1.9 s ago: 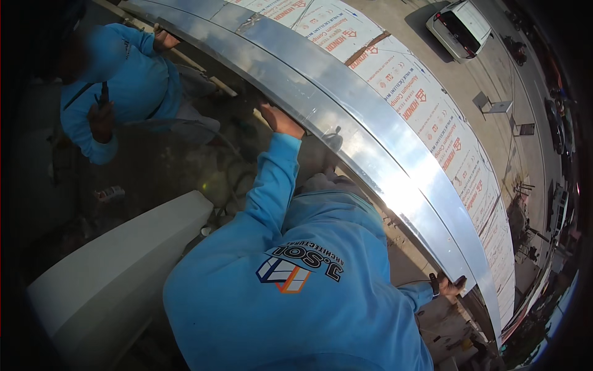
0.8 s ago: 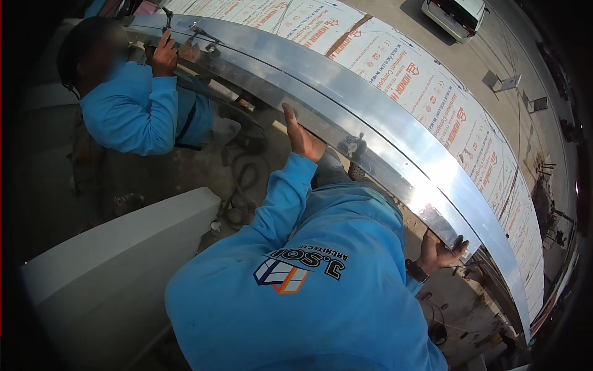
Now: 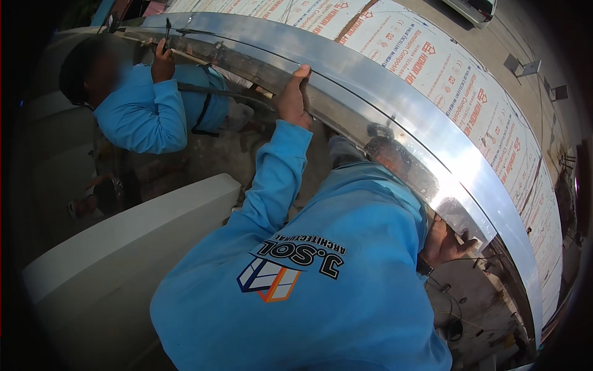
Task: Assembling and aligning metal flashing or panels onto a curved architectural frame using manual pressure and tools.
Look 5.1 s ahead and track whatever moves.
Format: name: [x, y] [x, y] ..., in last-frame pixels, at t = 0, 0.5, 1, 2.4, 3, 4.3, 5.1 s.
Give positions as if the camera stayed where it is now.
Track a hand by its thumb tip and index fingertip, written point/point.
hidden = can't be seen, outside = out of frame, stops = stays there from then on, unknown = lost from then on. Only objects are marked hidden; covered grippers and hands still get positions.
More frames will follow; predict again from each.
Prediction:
long shiny rectangular steel tube: [287, 80] [370, 129] [387, 141] [306, 84] [309, 91] [307, 86] [305, 87]
left hand: [306, 68]/[304, 67] [366, 89]/[358, 50] [403, 119]/[415, 86] unknown
right hand: [476, 241]/[472, 218] [467, 240]/[466, 220] [467, 235]/[467, 216] [475, 235]/[472, 220] [473, 238]/[467, 229] [475, 238]/[469, 230] [477, 238]/[474, 218]

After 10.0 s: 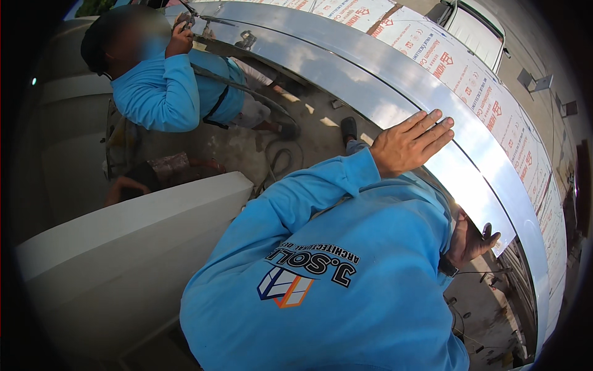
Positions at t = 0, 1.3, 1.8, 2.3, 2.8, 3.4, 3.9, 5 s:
long shiny rectangular steel tube: [330, 72] [328, 71] [321, 72] [329, 72] [347, 80] [405, 115] [414, 134] [423, 142]
right hand: [498, 234]/[493, 220] [496, 235]/[492, 215] [493, 230]/[494, 215] [496, 221]/[484, 200] [498, 222]/[487, 211] [483, 220]/[466, 200] [496, 289]/[475, 258] [509, 240]/[493, 235]

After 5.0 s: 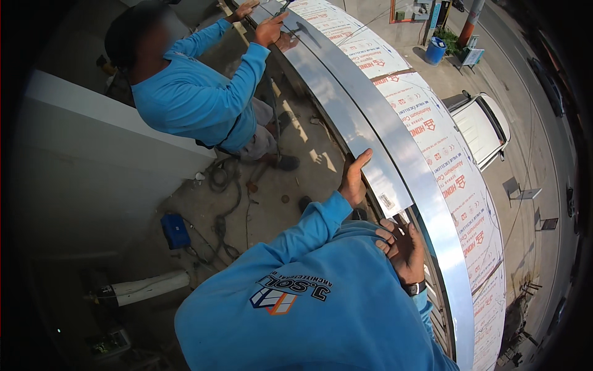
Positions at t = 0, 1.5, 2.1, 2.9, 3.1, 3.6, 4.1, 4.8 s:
left hand: [369, 150]/[377, 148] [386, 152]/[366, 149] stops
right hand: [410, 223]/[394, 218] [411, 212]/[391, 207] [404, 217]/[421, 191] [373, 221]/[396, 179] [374, 219]/[401, 177] [393, 208]/[423, 175] [383, 206]/[412, 168] [379, 206]/[400, 158]

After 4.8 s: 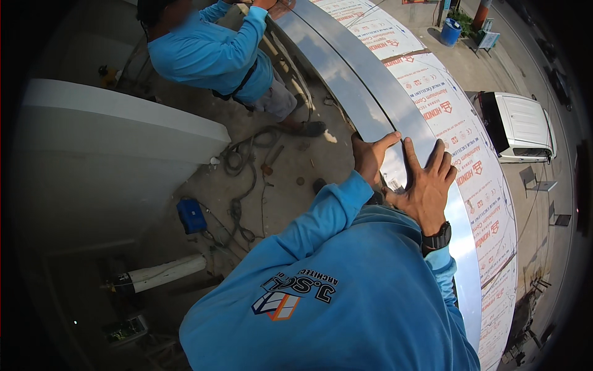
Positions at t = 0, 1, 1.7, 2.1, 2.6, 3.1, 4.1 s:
left hand: [394, 135]/[387, 129] [398, 134]/[384, 127] [397, 135]/[385, 130] [396, 135]/[384, 131] [394, 135]/[378, 129] [396, 135]/[372, 130] [396, 135]/[369, 127]

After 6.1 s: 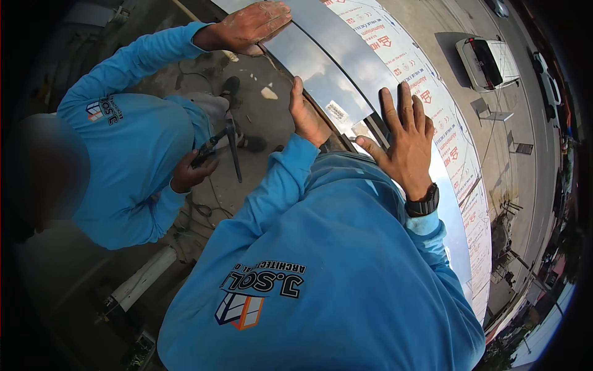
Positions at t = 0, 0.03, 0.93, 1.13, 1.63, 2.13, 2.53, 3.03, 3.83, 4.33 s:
long shiny rectangular steel tube: [289, 45] [289, 45] [271, 29] [268, 25] [276, 27] [277, 23] [276, 22] [288, 30] [297, 36] [299, 37]
left hand: [295, 76]/[320, 65] [296, 77]/[322, 66] [314, 78]/[339, 73] [314, 77]/[337, 73] [325, 76]/[342, 70] [320, 70]/[337, 65] [310, 73]/[334, 72] [312, 147]/[345, 147] [361, 174]/[386, 166] [374, 179]/[399, 163]
right hand: [359, 139]/[386, 92] [362, 143]/[388, 96] [365, 144]/[378, 94] [358, 143]/[377, 93] [357, 79]/[351, 54] [348, 69]/[363, 25] [348, 64]/[349, 29] [363, 56]/[350, 48] [365, 54]/[347, 62] [367, 55]/[350, 63]

